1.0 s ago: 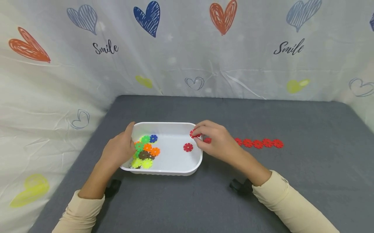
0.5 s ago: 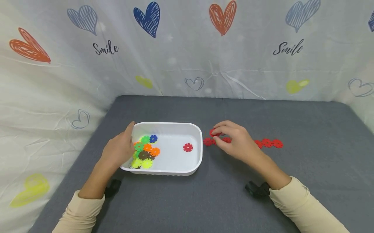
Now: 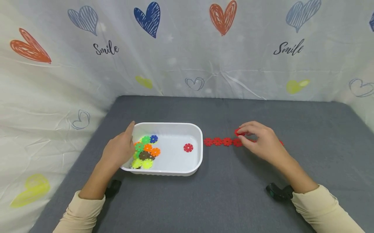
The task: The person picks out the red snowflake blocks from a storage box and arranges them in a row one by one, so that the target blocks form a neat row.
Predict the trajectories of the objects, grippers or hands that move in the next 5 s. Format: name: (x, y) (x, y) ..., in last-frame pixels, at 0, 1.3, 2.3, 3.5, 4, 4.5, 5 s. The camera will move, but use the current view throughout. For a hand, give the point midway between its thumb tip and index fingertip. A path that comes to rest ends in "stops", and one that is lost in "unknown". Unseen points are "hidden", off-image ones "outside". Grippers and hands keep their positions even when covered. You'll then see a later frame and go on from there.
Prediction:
red snowflake block: (239, 133) (289, 142) stops
red snowflake block: (188, 148) (188, 148) (188, 148) (181, 153) (176, 144) (189, 137) (199, 135)
right hand: (238, 137) (285, 144) (197, 145) (180, 155) (176, 144) (190, 136) (201, 135)

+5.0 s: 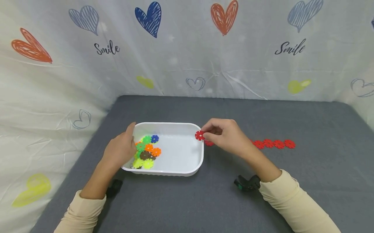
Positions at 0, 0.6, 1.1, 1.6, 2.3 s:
red snowflake block: (200, 135) (222, 134) (246, 133) (268, 133) hidden
right hand: (202, 135) (226, 134) (249, 133) (271, 132) unknown

